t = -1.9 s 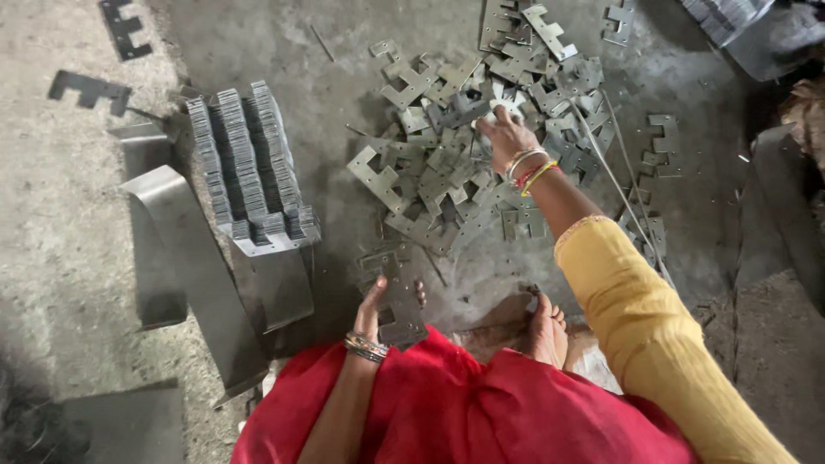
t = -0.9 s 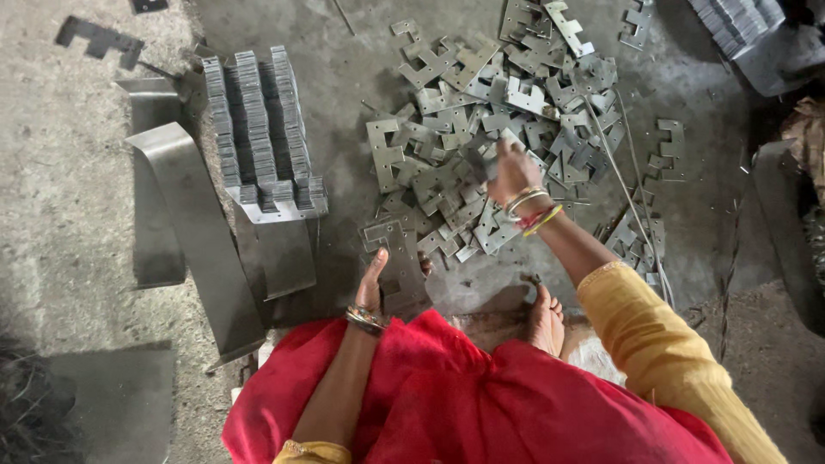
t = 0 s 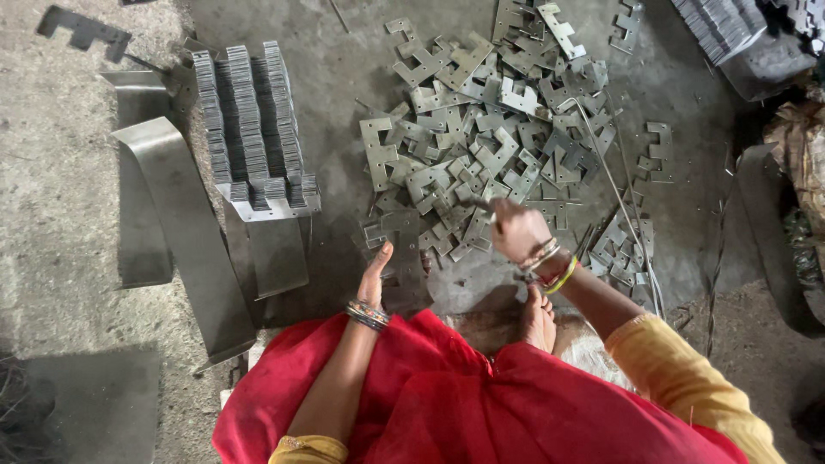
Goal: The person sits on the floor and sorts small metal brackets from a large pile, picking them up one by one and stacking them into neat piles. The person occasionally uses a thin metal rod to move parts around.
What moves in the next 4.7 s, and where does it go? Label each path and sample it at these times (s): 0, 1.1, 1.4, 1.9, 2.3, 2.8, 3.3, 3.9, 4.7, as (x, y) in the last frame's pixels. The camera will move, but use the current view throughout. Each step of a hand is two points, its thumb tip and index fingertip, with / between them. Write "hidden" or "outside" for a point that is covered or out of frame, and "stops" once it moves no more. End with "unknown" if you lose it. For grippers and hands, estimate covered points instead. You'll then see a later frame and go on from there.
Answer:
bunch of E-shaped metal brackets: (397, 258) (402, 259) (393, 261) (396, 265) (389, 263) (385, 262) (376, 266) (378, 263) (362, 271)
E-shaped metal bracket: hidden hidden hidden (460, 196) (440, 175) hidden hidden hidden hidden
left hand: (384, 243)/(410, 243) (373, 239)/(411, 243) (371, 239)/(412, 246) (373, 246)/(394, 243) (368, 244)/(402, 247) (366, 244)/(396, 242) (374, 257)/(392, 257) (360, 247)/(391, 245) (343, 254)/(385, 256)
right hand: (495, 222)/(487, 204) (482, 225)/(457, 211) (489, 207)/(463, 194) (469, 215)/(458, 192) (465, 195)/(461, 183) (434, 225)/(448, 190) (439, 225)/(438, 208) (486, 180)/(452, 158) (495, 206)/(482, 192)

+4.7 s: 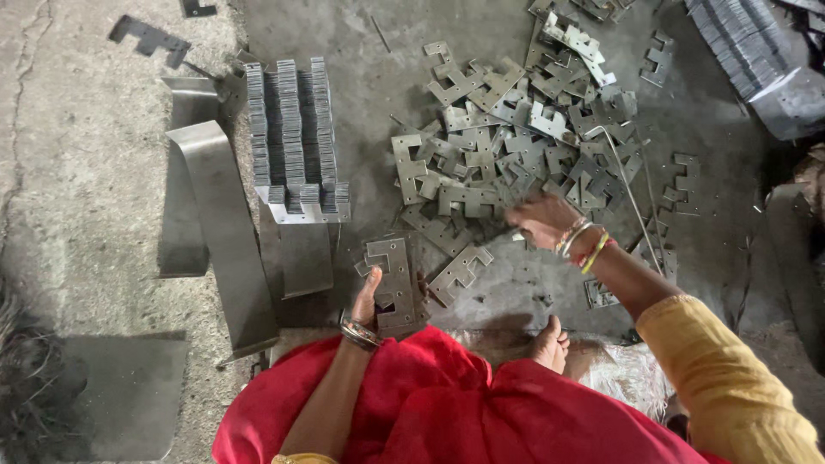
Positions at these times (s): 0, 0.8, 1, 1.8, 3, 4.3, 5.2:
bunch of E-shaped metal brackets: (391, 284) (394, 279) (396, 279) (339, 246) (319, 231) hidden hidden
left hand: (374, 265)/(413, 271) (378, 270)/(409, 267) (385, 271)/(414, 271) (334, 283)/(327, 243) (290, 217)/(261, 179) (437, 227)/(423, 211) (391, 163)/(395, 158)
right hand: (527, 231)/(515, 217) (419, 268)/(413, 249) (423, 272)/(418, 243) (360, 273)/(350, 230) (327, 246)/(361, 171) (489, 212)/(485, 179) (516, 218)/(514, 209)

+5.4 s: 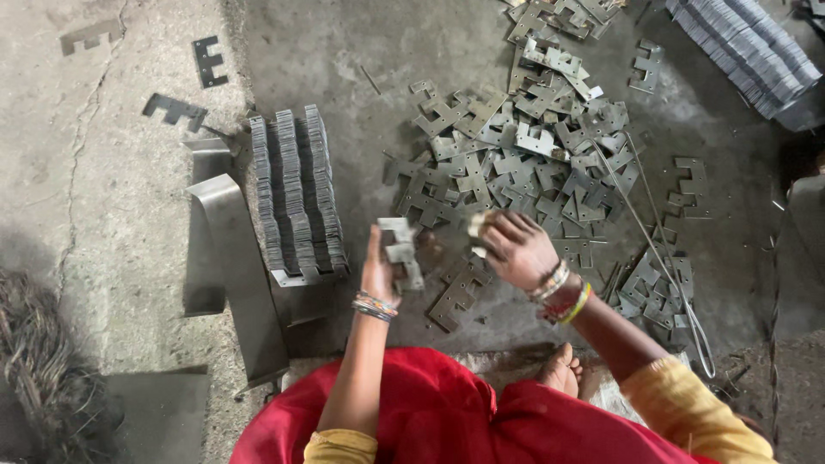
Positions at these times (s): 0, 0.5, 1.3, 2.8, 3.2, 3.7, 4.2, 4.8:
small bunch of E-shaped metal brackets: (400, 254) (401, 298) (396, 302) (400, 305) (397, 297) (409, 295) (423, 299) (425, 301)
E-shaped metal bracket: (458, 296) (458, 296) (458, 296) (458, 296) (458, 296) (473, 270) hidden hidden
E-shaped metal bracket: hidden hidden hidden (434, 242) (430, 274) hidden hidden hidden
left hand: (377, 230)/(410, 235) (398, 295)/(415, 290) (399, 298)/(408, 290) (397, 294)/(401, 286) (372, 284)/(413, 281) (392, 277)/(418, 277) (404, 280)/(430, 284) (416, 284)/(430, 280)
right hand: (489, 245)/(486, 228) (503, 262)/(499, 234) (459, 217)/(454, 191) (447, 254)/(444, 232) (451, 278)/(438, 263) (485, 287)/(477, 267) (521, 228)/(548, 211) (531, 263)/(518, 239)

